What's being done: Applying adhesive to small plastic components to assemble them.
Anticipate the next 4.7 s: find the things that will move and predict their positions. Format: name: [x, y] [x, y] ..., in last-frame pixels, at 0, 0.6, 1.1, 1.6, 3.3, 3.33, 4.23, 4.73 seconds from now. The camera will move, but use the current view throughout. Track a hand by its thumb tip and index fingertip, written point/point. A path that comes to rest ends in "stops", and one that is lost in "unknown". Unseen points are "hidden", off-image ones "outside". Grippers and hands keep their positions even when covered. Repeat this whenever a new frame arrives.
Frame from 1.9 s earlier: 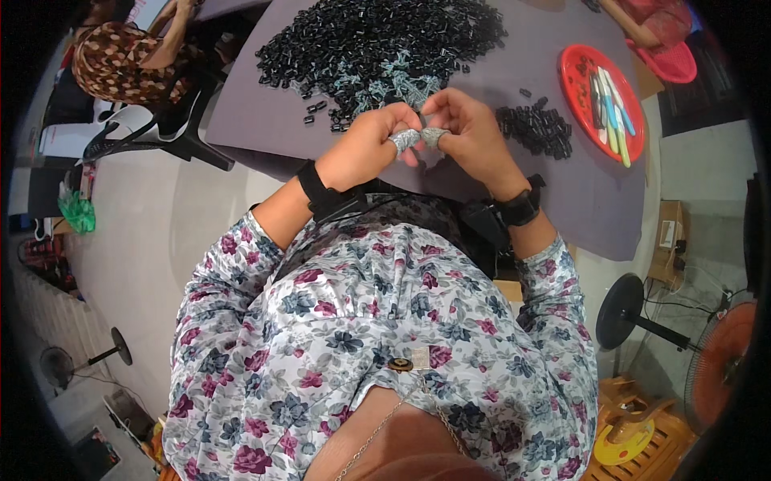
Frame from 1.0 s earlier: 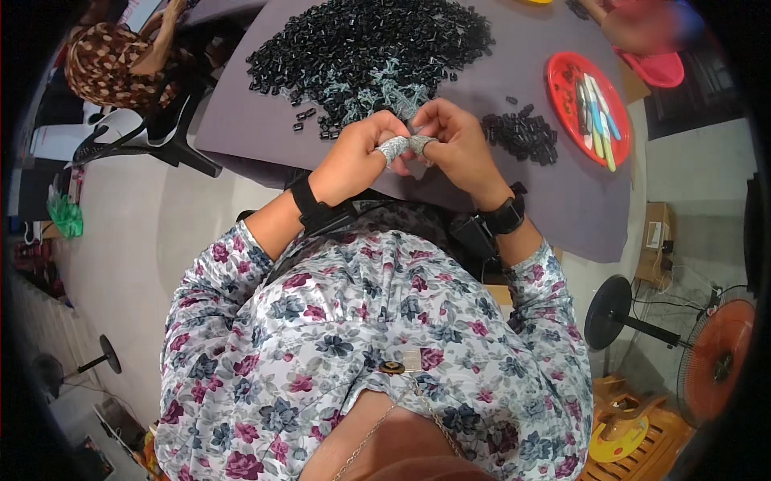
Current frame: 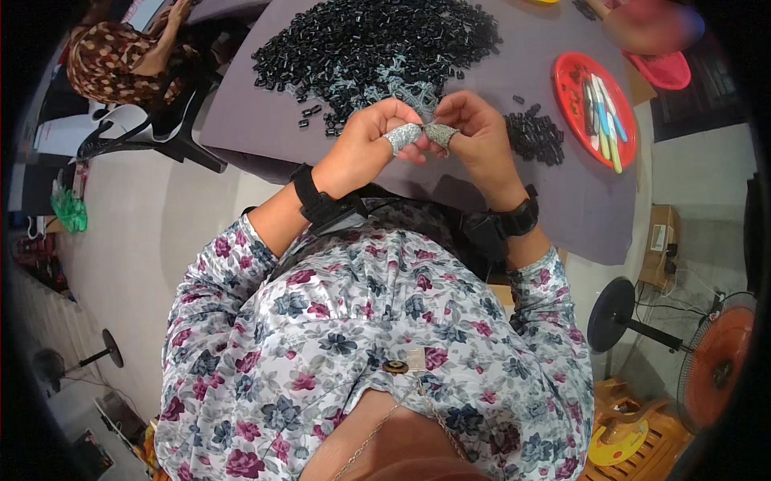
small black plastic piece: [423, 127] [424, 134] [401, 120] [402, 119] [402, 124] [402, 123] [412, 124] [411, 128]
small black plastic piece: hidden hidden hidden hidden [448, 122] [449, 121] [425, 124] [421, 131]
left hand: [410, 131]/[419, 124] [406, 143]/[420, 137] [387, 123]/[396, 120] [385, 118]/[394, 118] [388, 121]/[394, 121] [388, 121]/[394, 121] [402, 125]/[407, 121] [401, 127]/[405, 124]
right hand: [438, 131]/[435, 111] [428, 141]/[426, 123] [457, 89]/[454, 83] [464, 81]/[467, 76] [456, 123]/[448, 115] [456, 123]/[448, 115] [433, 130]/[422, 116] [429, 137]/[419, 124]

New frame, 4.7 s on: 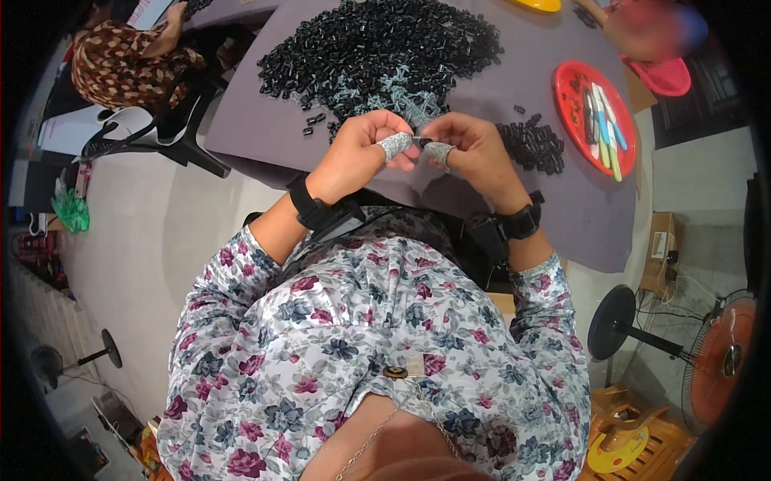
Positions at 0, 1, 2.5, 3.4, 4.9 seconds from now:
left hand: [404, 138]/[408, 135] [402, 145]/[410, 139] [397, 190]/[429, 165] [397, 141]/[416, 130] [430, 126]/[449, 119]
right hand: [432, 148]/[423, 135] [432, 145]/[426, 136] [417, 207]/[421, 188] [454, 123]/[450, 113] [482, 124]/[473, 109]

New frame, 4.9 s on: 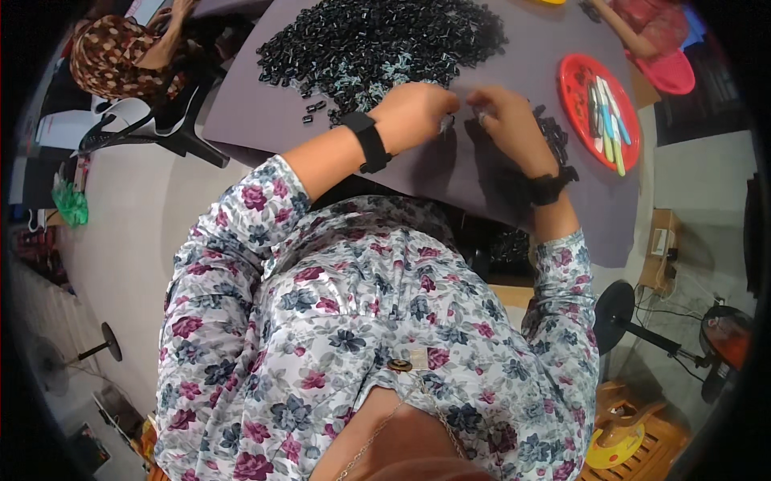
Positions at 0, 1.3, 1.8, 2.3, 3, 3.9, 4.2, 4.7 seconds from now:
small metal wire spring: hidden hidden hidden hidden hidden hidden [455, 112] [430, 114]
left hand: [431, 114]/[451, 108] [391, 121]/[403, 117] [404, 134]/[419, 127] [424, 110]/[443, 99] [413, 110]/[424, 110] [447, 112]/[461, 107] [422, 100]/[432, 102] [409, 111]/[420, 114]
right hand: [484, 113]/[475, 98] [455, 107]/[453, 98] [463, 99]/[459, 93] [459, 100]/[447, 92] [465, 108]/[462, 100] [494, 117]/[490, 105] [465, 119]/[459, 109] [441, 124]/[434, 113]

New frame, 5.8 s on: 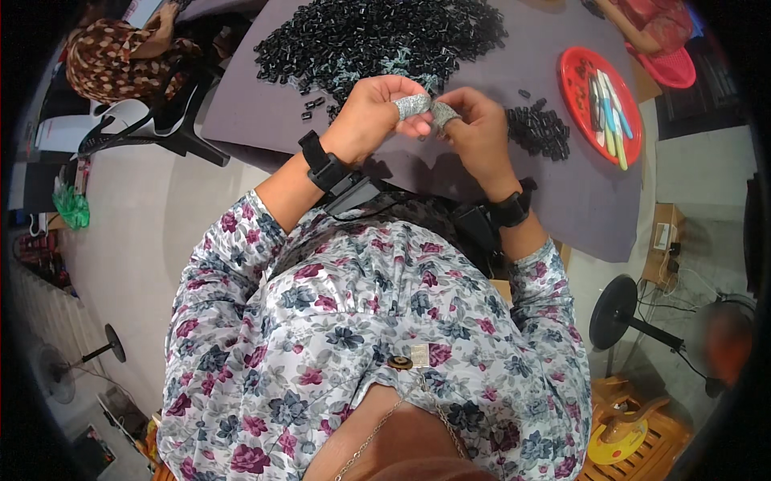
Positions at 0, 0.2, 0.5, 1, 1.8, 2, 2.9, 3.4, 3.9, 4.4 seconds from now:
small black plastic piece: [431, 102] [429, 91] [419, 102] [404, 112] [423, 113] [424, 118] [423, 116] [423, 116] [426, 117] [426, 123]
small black plastic piece: hidden [421, 136] [421, 136] [423, 128] [438, 116] [434, 118] [435, 119] [438, 118] [437, 121] [433, 123]
small metal wire spring: [432, 102] [432, 91] [422, 102] [407, 113] [428, 113] [428, 118] [428, 116] [427, 116] [429, 118] hidden
left hand: [421, 98]/[428, 99] [417, 90]/[424, 92] [405, 97]/[413, 98] [389, 104]/[397, 104] [410, 116]/[418, 111] [411, 118]/[417, 114] [408, 114]/[418, 110] [408, 114]/[417, 111] [416, 116]/[421, 112] [418, 121]/[424, 118]
right hand: [440, 112]/[435, 105] [442, 101]/[438, 96] [436, 110]/[428, 103] [433, 130]/[427, 118] [448, 123]/[436, 109] [445, 122]/[434, 110] stops

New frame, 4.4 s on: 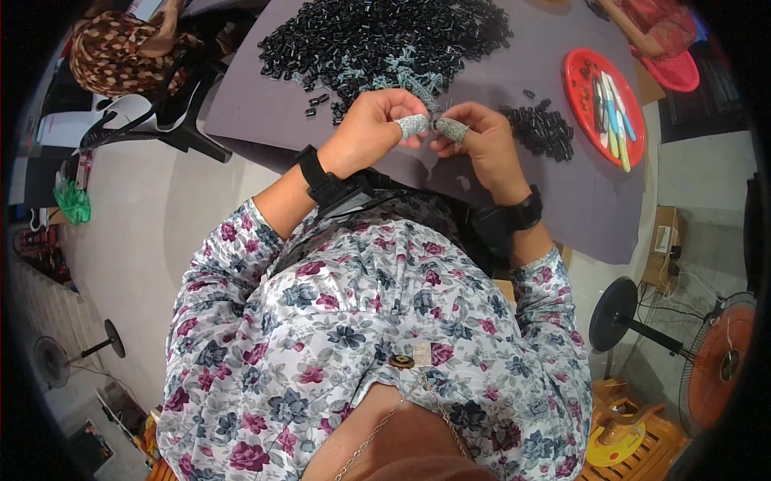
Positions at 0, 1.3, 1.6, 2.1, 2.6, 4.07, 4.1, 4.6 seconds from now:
small black plastic piece: hidden hidden hidden hidden [389, 119] [418, 125] [418, 124] [422, 129]
left hand: [422, 121]/[428, 118] [417, 157]/[438, 134] [424, 159]/[445, 136] [365, 124]/[381, 111] [368, 122]/[389, 111] [395, 130]/[418, 119] [395, 130]/[419, 119] [406, 134]/[421, 129]
right hand: [445, 122]/[440, 119] [425, 170]/[434, 154] [425, 176]/[436, 164] [502, 126]/[506, 114] [456, 128]/[444, 121] [434, 133]/[425, 123] [434, 133]/[424, 122] [435, 134]/[425, 108]

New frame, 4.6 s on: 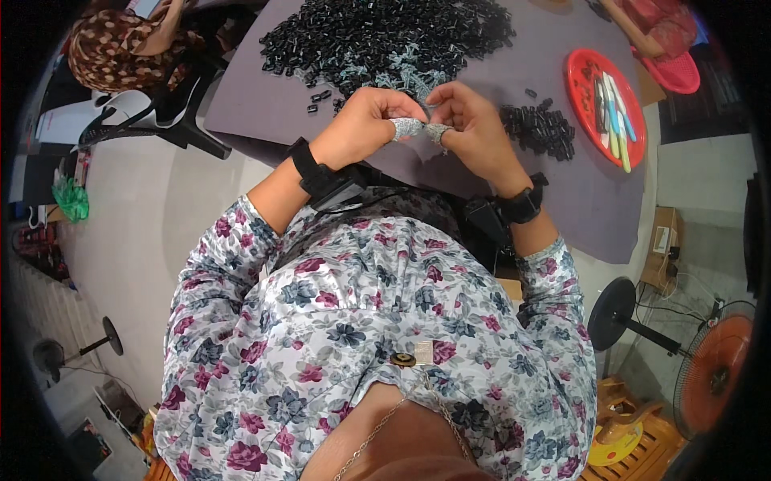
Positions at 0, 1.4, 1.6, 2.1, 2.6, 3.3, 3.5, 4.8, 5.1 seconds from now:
small black plastic piece: [425, 125] [400, 108] [407, 112] [406, 111] [420, 110] [418, 143] [423, 144] hidden hidden
small black plastic piece: hidden hidden hidden [445, 85] [431, 109] [421, 147] [424, 146] hidden hidden
left hand: [409, 130]/[424, 125] [386, 108]/[397, 102] [390, 110]/[403, 105] [391, 108]/[402, 103] [405, 112]/[416, 106] [407, 140]/[425, 112] [409, 140]/[425, 115] [426, 167]/[449, 143] [429, 102]/[442, 89]
right hand: [438, 130]/[429, 104] [467, 79]/[455, 69] [486, 80]/[474, 67] [453, 89]/[448, 79] [442, 111]/[434, 101] [424, 150]/[408, 131] [427, 157]/[416, 133] [429, 182]/[439, 168] [514, 135]/[522, 124]

